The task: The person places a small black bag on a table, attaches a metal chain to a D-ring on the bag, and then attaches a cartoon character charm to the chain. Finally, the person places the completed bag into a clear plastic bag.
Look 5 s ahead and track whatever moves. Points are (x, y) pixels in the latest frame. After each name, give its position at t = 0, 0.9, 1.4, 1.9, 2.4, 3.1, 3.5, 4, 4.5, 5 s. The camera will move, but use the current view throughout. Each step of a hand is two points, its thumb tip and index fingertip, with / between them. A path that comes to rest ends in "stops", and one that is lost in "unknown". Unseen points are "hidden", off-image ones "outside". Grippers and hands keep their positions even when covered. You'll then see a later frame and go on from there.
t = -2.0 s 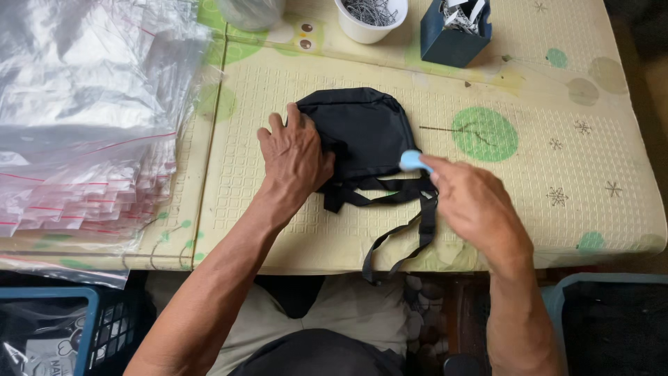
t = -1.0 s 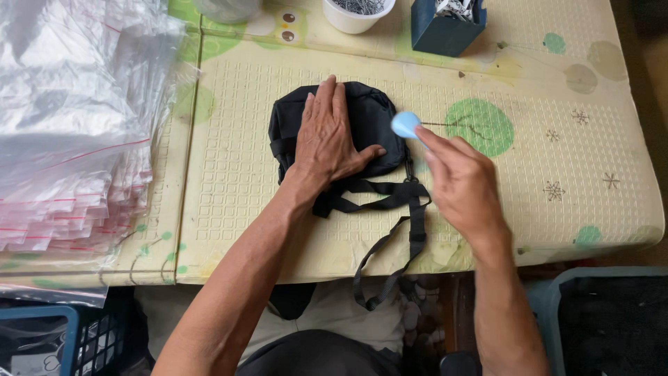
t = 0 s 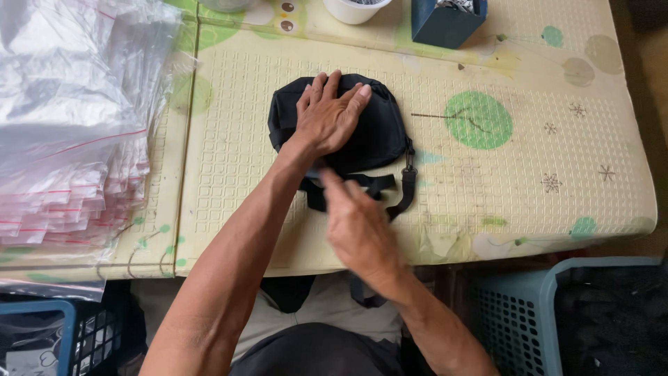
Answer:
small black bag with strap: (339, 125) (338, 125) (329, 114) (332, 113) (332, 102) (292, 91) (276, 124) (339, 105) (329, 108) (327, 105)
light blue plastic spoon: (319, 173) (480, 121) (482, 127) stops
left hand: (371, 93)/(361, 85) (338, 183)/(335, 147) (332, 163)/(324, 153) (333, 145)/(328, 142) (348, 155)/(342, 138) (281, 117)/(271, 89) (232, 149)/(194, 121) (293, 140)/(271, 88) (312, 167)/(303, 148) (296, 139)/(293, 145)
right hand: (334, 197)/(320, 170) (477, 136)/(482, 126) (384, 161)/(390, 146) (357, 149)/(369, 143) (377, 129)/(391, 117) (346, 199)/(342, 188) (396, 180)/(388, 179) (387, 130)/(388, 121) (379, 139)/(385, 119) (310, 163)/(313, 165)

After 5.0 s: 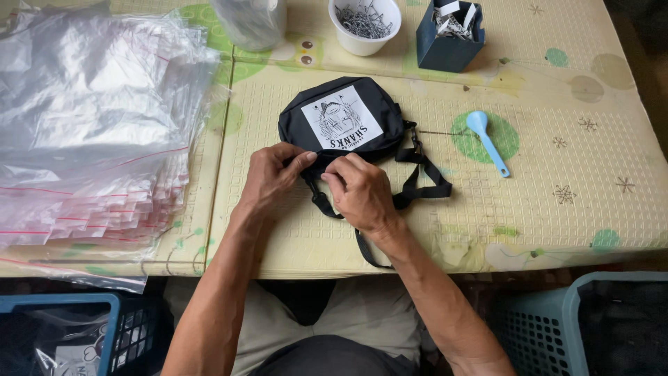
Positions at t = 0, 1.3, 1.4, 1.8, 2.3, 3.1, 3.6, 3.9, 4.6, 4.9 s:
left hand: (313, 153)/(311, 159) (311, 155)/(310, 161) (313, 155)/(311, 161) (313, 160)/(309, 164) (312, 167)/(307, 171) (335, 190)/(306, 170) (372, 159)/(367, 151) (370, 160)/(370, 155) (368, 157)/(369, 156) (366, 153)/(366, 153)
right hand: (325, 173)/(328, 175) (312, 179)/(323, 173) (311, 179)/(321, 180) (340, 177)/(353, 179) (358, 171)/(368, 173) (419, 232)/(420, 215) (396, 169)/(406, 160) (407, 160)/(415, 147) (383, 156)/(395, 148) (375, 159)/(384, 149)

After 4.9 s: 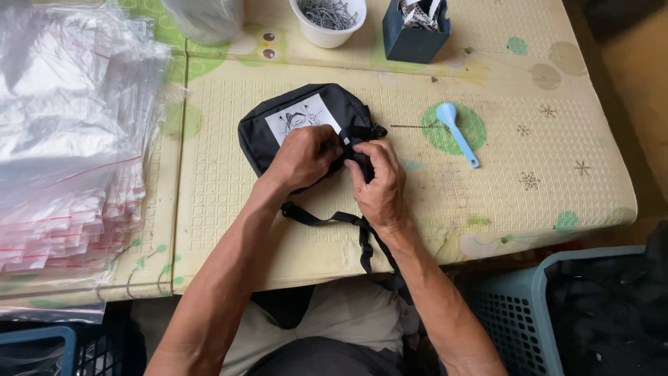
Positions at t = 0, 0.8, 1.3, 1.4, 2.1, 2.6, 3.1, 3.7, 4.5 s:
left hand: (337, 152)/(337, 151) (336, 136)/(333, 138) (340, 141)/(336, 142) (342, 142)/(339, 144) (345, 147)/(340, 148) (344, 144)/(341, 147) (346, 150)/(343, 151) (344, 147)/(339, 149) (342, 147)/(338, 149)
right hand: (347, 158)/(355, 147) (346, 155)/(355, 155) (346, 154)/(355, 152) (352, 150)/(362, 144) (360, 166)/(365, 164) (354, 153)/(369, 137) (356, 150)/(370, 144) (373, 141)/(391, 125) (337, 277)/(328, 266)

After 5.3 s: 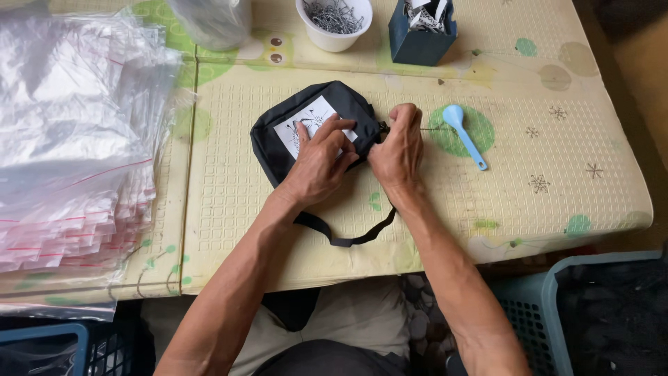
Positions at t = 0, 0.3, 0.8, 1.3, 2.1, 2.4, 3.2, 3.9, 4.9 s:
right hand: (375, 131)/(394, 117) (376, 123)/(381, 113) (366, 164)/(371, 160) (370, 139)/(386, 133) (348, 169)/(362, 159) (370, 154)/(381, 144) (390, 157)/(393, 142) (371, 148)/(377, 146) (356, 121)/(369, 102)

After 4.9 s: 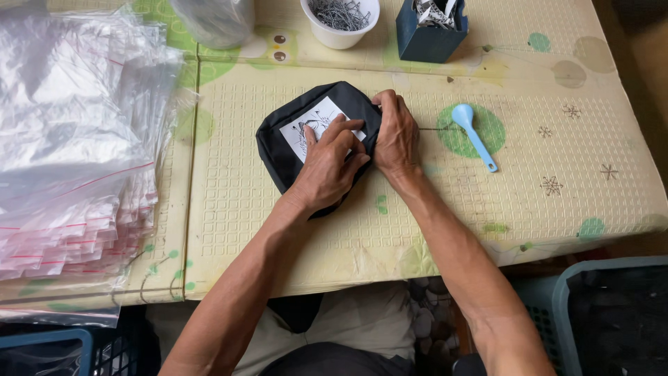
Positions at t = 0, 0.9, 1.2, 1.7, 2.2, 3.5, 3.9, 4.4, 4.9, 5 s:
left hand: (367, 157)/(362, 156) (356, 161)/(365, 138) (362, 167)/(368, 140) (356, 166)/(363, 141) stops
right hand: (363, 121)/(377, 102) (382, 154)/(394, 118) (395, 138)/(400, 120) (392, 148)/(399, 130) (359, 184)/(365, 187) (392, 147)/(398, 139) (395, 136)/(402, 124) (394, 135)/(401, 135) (374, 167)/(384, 156) (376, 163)/(383, 155)

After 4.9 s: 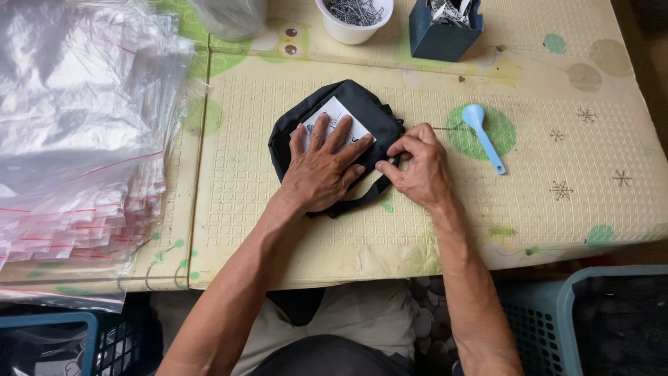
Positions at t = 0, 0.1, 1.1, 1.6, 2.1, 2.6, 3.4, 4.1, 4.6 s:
left hand: (362, 169)/(371, 138) (365, 169)/(370, 138) (358, 182)/(352, 176) (360, 181)/(352, 176) (361, 182)/(353, 177) (358, 184)/(354, 178) (356, 184)/(353, 177) (358, 182)/(354, 175) (356, 189)/(353, 184)
right hand: (380, 165)/(390, 154) (383, 161)/(390, 153) (405, 140)/(402, 136) (382, 166)/(393, 158) (407, 145)/(416, 135) (403, 146)/(399, 139) (387, 158)/(398, 161) (390, 158)/(398, 158) (408, 138)/(413, 142)

